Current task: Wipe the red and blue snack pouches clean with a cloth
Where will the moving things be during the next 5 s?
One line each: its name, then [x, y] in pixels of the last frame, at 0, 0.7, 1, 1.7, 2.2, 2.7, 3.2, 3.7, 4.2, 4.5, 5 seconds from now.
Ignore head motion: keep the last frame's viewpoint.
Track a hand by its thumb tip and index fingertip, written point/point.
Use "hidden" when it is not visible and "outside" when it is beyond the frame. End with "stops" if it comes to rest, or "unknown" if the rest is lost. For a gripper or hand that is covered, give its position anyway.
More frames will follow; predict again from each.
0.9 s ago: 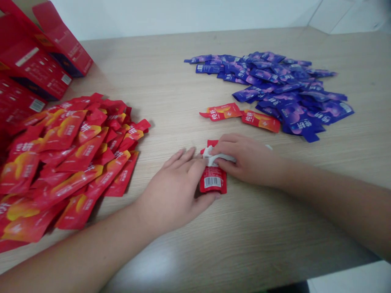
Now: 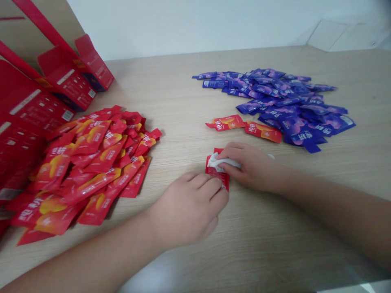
white cloth: [220, 162] [238, 144] [236, 144] [224, 156] [215, 180] [231, 155] [213, 192] [223, 159] [217, 196] [217, 193] [218, 175]
red snack pouch: [218, 173] [160, 159] [93, 138] hidden hidden hidden hidden hidden hidden hidden hidden
red snack pouch: [227, 123] [227, 123] [227, 123] [227, 123] [232, 121] [213, 183] [219, 185] [218, 189] [217, 174] [216, 174] [218, 178]
left hand: [220, 210]/[222, 200] [140, 158]/[146, 161] [56, 129]/[73, 127] [156, 136]/[155, 126] [219, 124]/[221, 125] [200, 166]/[217, 156] [226, 213]/[218, 150] [225, 232]/[218, 157] [220, 206]/[219, 149] [221, 207]/[220, 152] [221, 207]/[219, 153]
right hand: [222, 166]/[217, 164] [235, 136]/[234, 136] [234, 139]/[232, 137] [226, 158]/[220, 153] [222, 187]/[219, 183] [236, 158]/[233, 151] [223, 200]/[217, 202] [225, 163]/[218, 163] [223, 204]/[217, 207] [223, 199]/[219, 201] [222, 180]/[216, 179]

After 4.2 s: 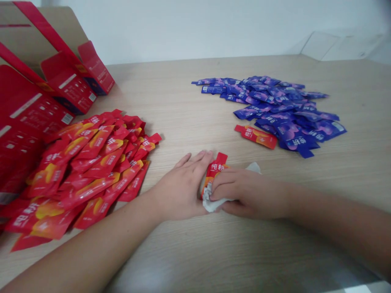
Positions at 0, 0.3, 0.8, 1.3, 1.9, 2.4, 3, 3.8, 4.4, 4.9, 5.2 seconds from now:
white cloth: [214, 201] [214, 198] [215, 180] [222, 164] [217, 178] [226, 153] [224, 156] [213, 193] [215, 173] [212, 185] [211, 182]
red snack pouch: [214, 179] [213, 179] [215, 182] [217, 184] [218, 182] [221, 180] [215, 180] [213, 175] [213, 178] [213, 171] [213, 175]
left hand: [217, 210]/[215, 155] [217, 212]/[217, 157] [218, 212]/[216, 158] [219, 210]/[216, 156] [218, 208]/[216, 158] [219, 208]/[225, 177] [222, 205]/[221, 189] [220, 204]/[217, 152] [219, 202]/[216, 153] [220, 200]/[209, 143] [219, 201]/[213, 147]
right hand: [219, 209]/[214, 212] [219, 203]/[216, 206] [219, 185]/[213, 184] [223, 169]/[218, 165] [223, 183]/[217, 184] [226, 155]/[225, 153] [225, 157]/[224, 155] [217, 200]/[210, 201] [216, 176]/[204, 174] [218, 186]/[209, 188] [217, 185]/[209, 190]

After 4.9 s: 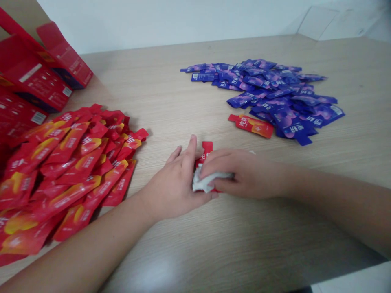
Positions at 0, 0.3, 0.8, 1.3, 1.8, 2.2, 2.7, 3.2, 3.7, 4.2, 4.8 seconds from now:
white cloth: [206, 181] [205, 177] [210, 156] [208, 180] [215, 145] [222, 137] [230, 131] [228, 132] [215, 179] [212, 169] [218, 157]
red snack pouch: [206, 166] [208, 169] [210, 172] [209, 168] [211, 168] [204, 152] [235, 192] [227, 187] [211, 183] [210, 180] [211, 179]
left hand: [215, 195]/[201, 135] [215, 196]/[205, 139] [216, 195]/[204, 141] [217, 196]/[206, 144] [218, 204]/[218, 165] [198, 174]/[211, 154] [217, 222]/[237, 193] [228, 231]/[240, 204] [219, 212]/[211, 151] [217, 208]/[209, 150] [213, 203]/[208, 150]
right hand: [212, 182]/[203, 185] [212, 180]/[204, 185] [216, 158]/[207, 157] [215, 182]/[205, 187] [218, 149]/[211, 147] [223, 141]/[217, 131] [228, 133]/[227, 124] [228, 136]/[224, 126] [222, 187]/[208, 181] [214, 173]/[211, 176] [218, 165]/[211, 156]

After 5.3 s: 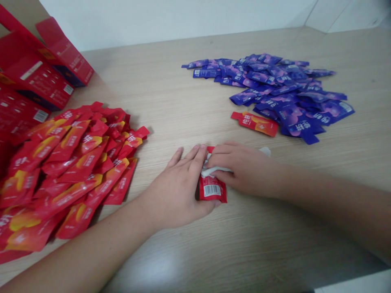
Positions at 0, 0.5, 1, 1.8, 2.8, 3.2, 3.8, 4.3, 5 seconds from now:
white cloth: [212, 170] [220, 153] [213, 174] [216, 194] [219, 181] [213, 185] [218, 154] [212, 177] [224, 139]
red snack pouch: [213, 179] [214, 177] [214, 178] [211, 172] [214, 170] [212, 171] [215, 173] [214, 173] [212, 164]
left hand: [217, 202]/[209, 147] [219, 203]/[210, 148] [220, 202]/[210, 148] [218, 203]/[211, 149] [221, 199]/[208, 149] [220, 199]/[209, 149] [220, 198]/[207, 147] [222, 197]/[209, 147] [209, 193]/[217, 174]
right hand: [213, 175]/[207, 174] [220, 159]/[215, 154] [215, 178]/[208, 177] [224, 200]/[212, 202] [223, 188]/[214, 184] [218, 188]/[212, 190] [219, 160]/[214, 153] [215, 181]/[211, 182] [223, 138]/[223, 138]

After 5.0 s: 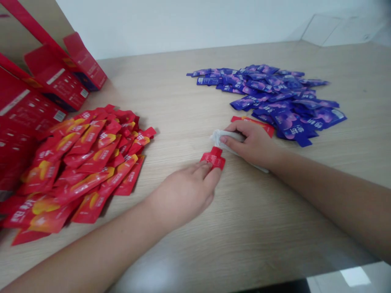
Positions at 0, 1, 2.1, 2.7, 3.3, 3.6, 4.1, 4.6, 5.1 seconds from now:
white cloth: [224, 139] [216, 152] [207, 225] [205, 201] [203, 168] [203, 170] [204, 168] [200, 182] [200, 172]
red snack pouch: [213, 163] hidden [70, 142] stops
red snack pouch: [258, 125] [258, 125] [203, 179] [201, 175] [204, 182] [199, 182] stops
left hand: [209, 188]/[217, 171] [86, 126]/[89, 124] [194, 183]/[206, 178] [194, 208]/[201, 162] [206, 210]/[198, 154] [191, 203]/[199, 155] [191, 202]/[199, 154] [198, 198]/[198, 152] [199, 197]/[196, 150]
right hand: [223, 139]/[223, 139] [216, 155]/[214, 152] [213, 223]/[214, 219] [210, 208]/[205, 208] [206, 170]/[200, 169] [210, 175]/[200, 171] [206, 171]/[202, 173] [206, 185]/[197, 184] [202, 177]/[202, 179]

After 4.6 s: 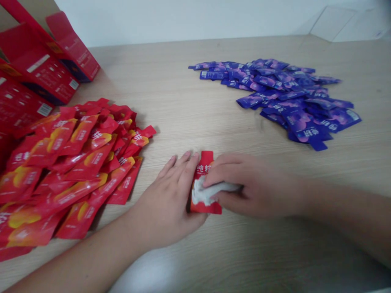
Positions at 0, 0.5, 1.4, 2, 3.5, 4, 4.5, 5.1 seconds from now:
white cloth: [208, 192] [206, 177] [206, 196] [222, 142] [213, 179] [209, 208] [211, 175] [210, 207]
red snack pouch: [206, 187] [207, 187] [205, 186] [208, 175] [209, 198] [206, 187] [206, 191] [204, 185]
left hand: [203, 207]/[204, 156] [204, 206]/[202, 154] [204, 207]/[203, 157] [205, 204]/[211, 186] [217, 224]/[206, 160] [213, 213]/[201, 159] [217, 218]/[203, 158] [217, 218]/[203, 158]
right hand: [214, 196]/[204, 194] [208, 184]/[208, 185] [212, 200]/[208, 203] [222, 142]/[219, 141] [214, 186]/[211, 185] [215, 212]/[207, 211] [214, 181]/[207, 179] [217, 215]/[208, 216]

